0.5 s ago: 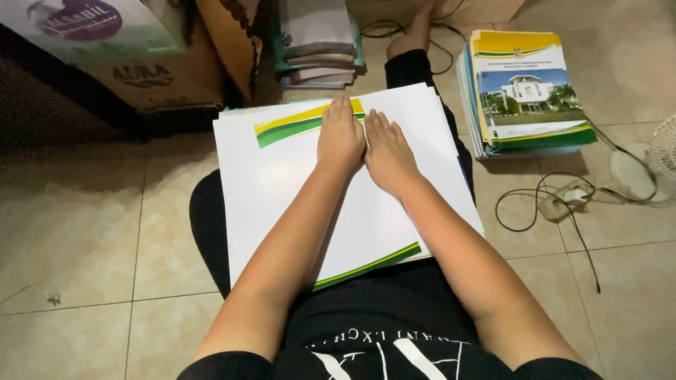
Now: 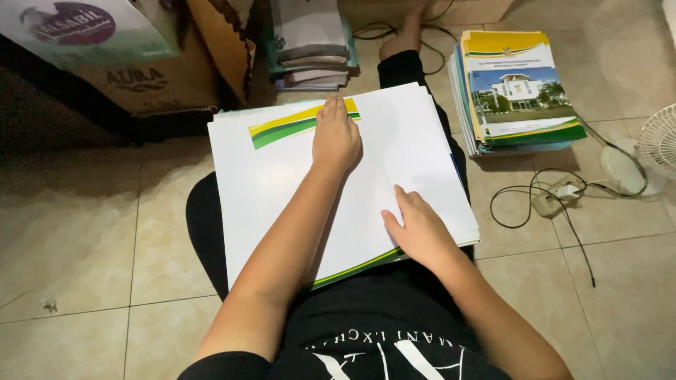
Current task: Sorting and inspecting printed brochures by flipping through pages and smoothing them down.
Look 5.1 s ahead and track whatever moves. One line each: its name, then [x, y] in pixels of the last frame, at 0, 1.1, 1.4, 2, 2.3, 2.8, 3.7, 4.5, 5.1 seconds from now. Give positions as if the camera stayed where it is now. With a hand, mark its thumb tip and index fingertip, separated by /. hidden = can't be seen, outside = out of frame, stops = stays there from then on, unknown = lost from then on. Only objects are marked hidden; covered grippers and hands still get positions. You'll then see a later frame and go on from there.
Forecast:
yellow and green brochure with building photo: [330, 193] [404, 144] [412, 144] [506, 75] [544, 71] [528, 71] [522, 87] stops
yellow and green brochure with white inside: hidden [356, 166] [356, 166] [356, 166] [356, 166] [356, 166] [346, 178] [347, 189] [300, 195]
left hand: [347, 120]/[340, 100] [397, 192]/[402, 206] [404, 183]/[405, 189] [440, 310]/[427, 276] [420, 271]/[424, 265] [428, 229]/[427, 226] [384, 166]/[386, 177] [300, 146]/[322, 164] [247, 176]/[243, 170]
right hand: [385, 212]/[398, 190] [406, 212]/[422, 215] [486, 204]/[467, 213] [519, 163]/[523, 161] [537, 130]/[543, 126] [525, 127]/[518, 127] [466, 195]/[469, 182] [418, 227]/[393, 213] [473, 170]/[429, 152]

